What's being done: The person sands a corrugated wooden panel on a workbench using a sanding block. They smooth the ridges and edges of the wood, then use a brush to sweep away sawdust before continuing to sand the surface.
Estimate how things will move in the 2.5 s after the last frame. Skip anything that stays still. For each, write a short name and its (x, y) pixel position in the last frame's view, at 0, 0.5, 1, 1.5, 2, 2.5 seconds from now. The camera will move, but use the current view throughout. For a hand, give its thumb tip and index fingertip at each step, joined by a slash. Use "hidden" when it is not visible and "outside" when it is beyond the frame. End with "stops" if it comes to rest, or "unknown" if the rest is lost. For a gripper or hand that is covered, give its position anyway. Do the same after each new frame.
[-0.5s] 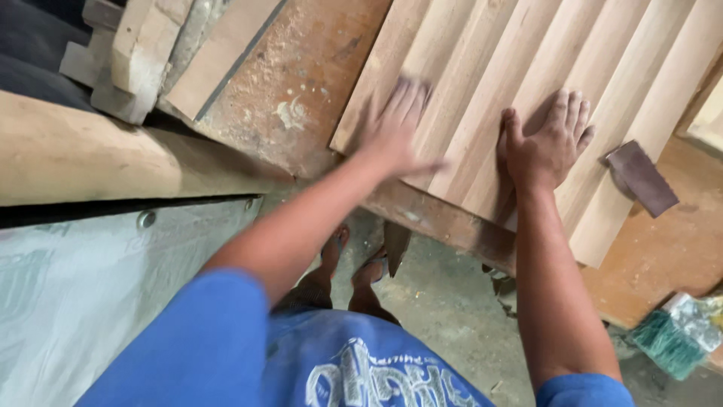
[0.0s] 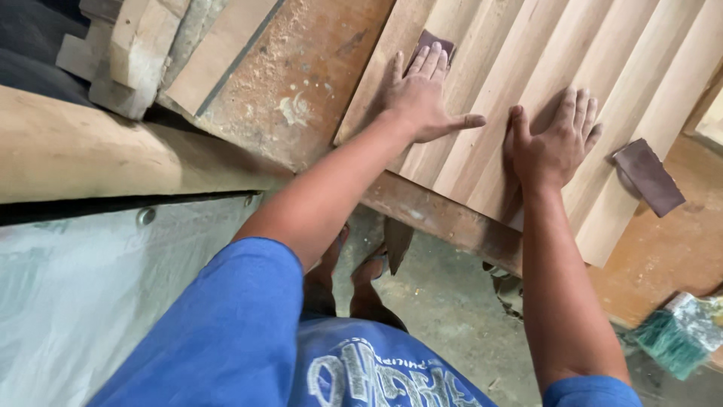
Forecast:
small maroon sanding block: (433, 57) (433, 55) (429, 50) (425, 46) (315, 100) (322, 116)
paintbrush with green bristles: (687, 327) (687, 327) (687, 327) (706, 319) outside (389, 121)
left hand: (491, 122)/(443, 50) (484, 136)/(444, 52) (470, 14)/(476, 12) (419, 91)/(422, 68) (330, 124)/(325, 91) (316, 144)/(325, 105)
right hand: (520, 107)/(574, 88) (518, 108)/(573, 89) (526, 103)/(582, 83) (657, 303)/outside outside (390, 142)/(397, 138)

